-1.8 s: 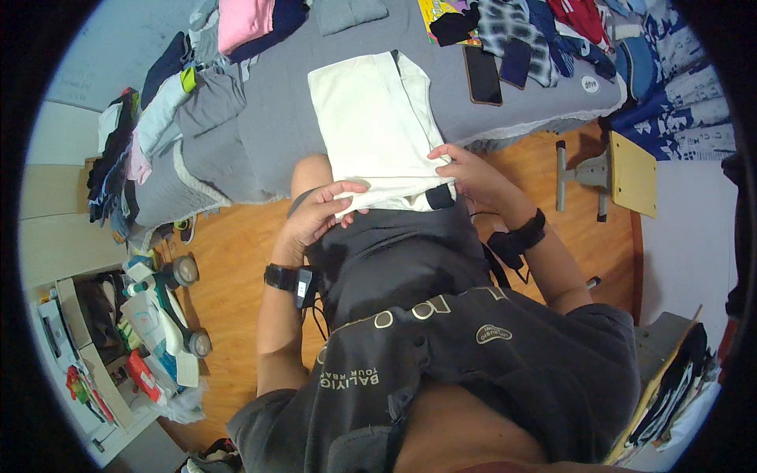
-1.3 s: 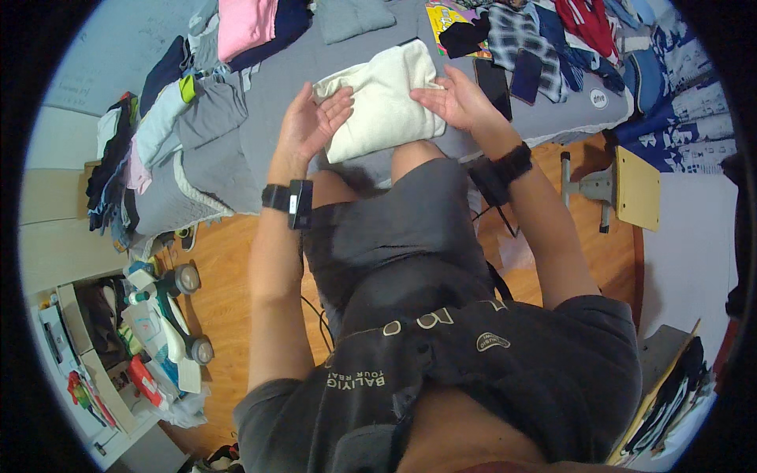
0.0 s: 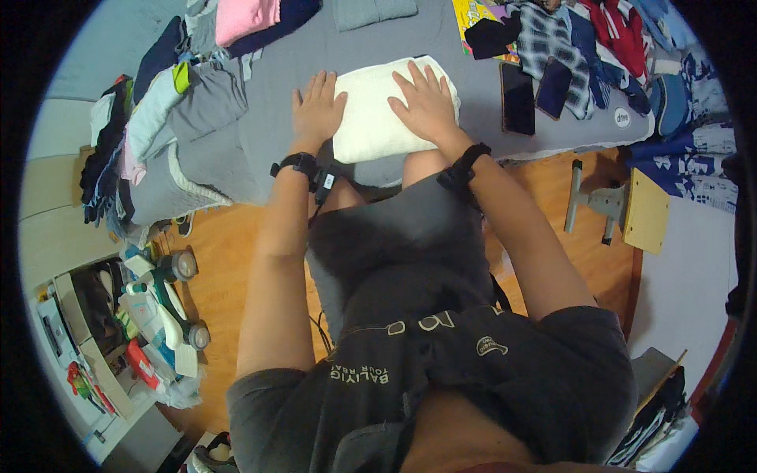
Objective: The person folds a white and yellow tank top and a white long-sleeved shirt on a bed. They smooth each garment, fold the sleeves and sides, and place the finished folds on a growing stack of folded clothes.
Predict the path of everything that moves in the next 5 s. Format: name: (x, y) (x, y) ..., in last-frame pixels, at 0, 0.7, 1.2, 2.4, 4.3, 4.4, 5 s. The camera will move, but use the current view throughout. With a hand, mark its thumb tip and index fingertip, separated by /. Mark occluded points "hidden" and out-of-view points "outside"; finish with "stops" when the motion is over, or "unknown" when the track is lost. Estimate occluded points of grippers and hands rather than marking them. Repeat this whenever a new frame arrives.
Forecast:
white long-sleeved shirt with black trim: (390, 110) (391, 111) (386, 108) (389, 103) (406, 135) (396, 125) (365, 104)
left hand: (346, 93)/(333, 71) (378, 96)/(360, 73) (413, 103)/(394, 77) (347, 122)/(336, 135) (371, 104)/(382, 99) (349, 88)/(366, 84) (275, 155)/(280, 151)
right hand: (391, 101)/(399, 73) (395, 100)/(404, 70) (393, 101)/(402, 67) (434, 111)/(452, 114) (389, 94)/(407, 83) (390, 79)/(406, 66) (449, 96)/(456, 89)

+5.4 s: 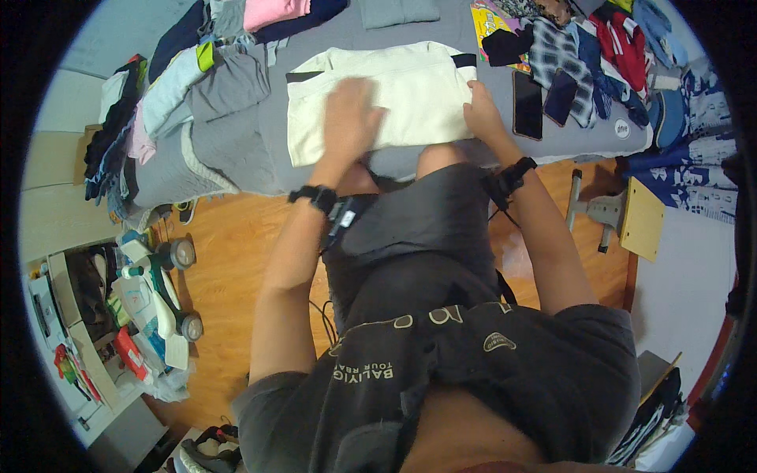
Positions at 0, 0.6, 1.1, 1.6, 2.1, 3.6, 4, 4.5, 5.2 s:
white long-sleeved shirt with black trim: (386, 99) (382, 101) (384, 100) (378, 95) (415, 72) (421, 90) stops
left hand: (381, 115)/(368, 83) (286, 102)/(279, 102) (297, 89)/(288, 96) (309, 128)/(295, 126) (438, 102)/(428, 76) (466, 115)/(450, 74) (472, 116)/(462, 77) unknown
right hand: (468, 101)/(470, 80) (466, 91)/(472, 79) (455, 72)/(465, 72) (368, 121)/(367, 97) (387, 126)/(396, 97) unknown

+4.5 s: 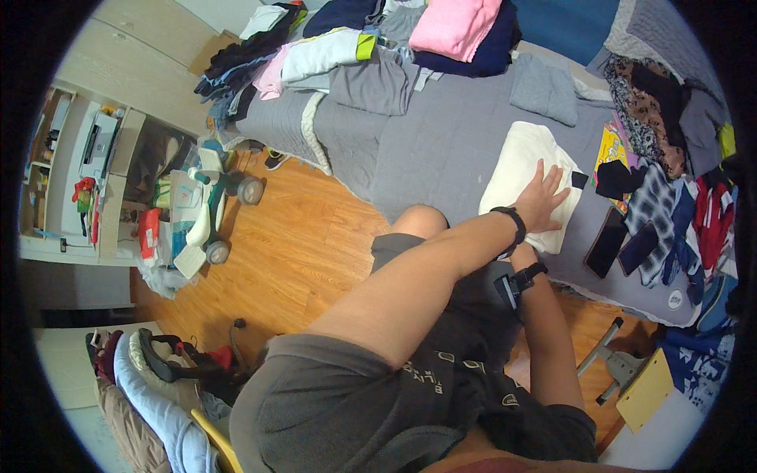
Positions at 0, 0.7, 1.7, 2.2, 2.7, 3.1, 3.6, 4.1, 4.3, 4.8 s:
white long-sleeved shirt with black trim: (530, 182) (532, 181) (489, 172) (495, 172) (495, 174) (498, 167) (496, 172) (475, 172) (471, 176) (469, 175)

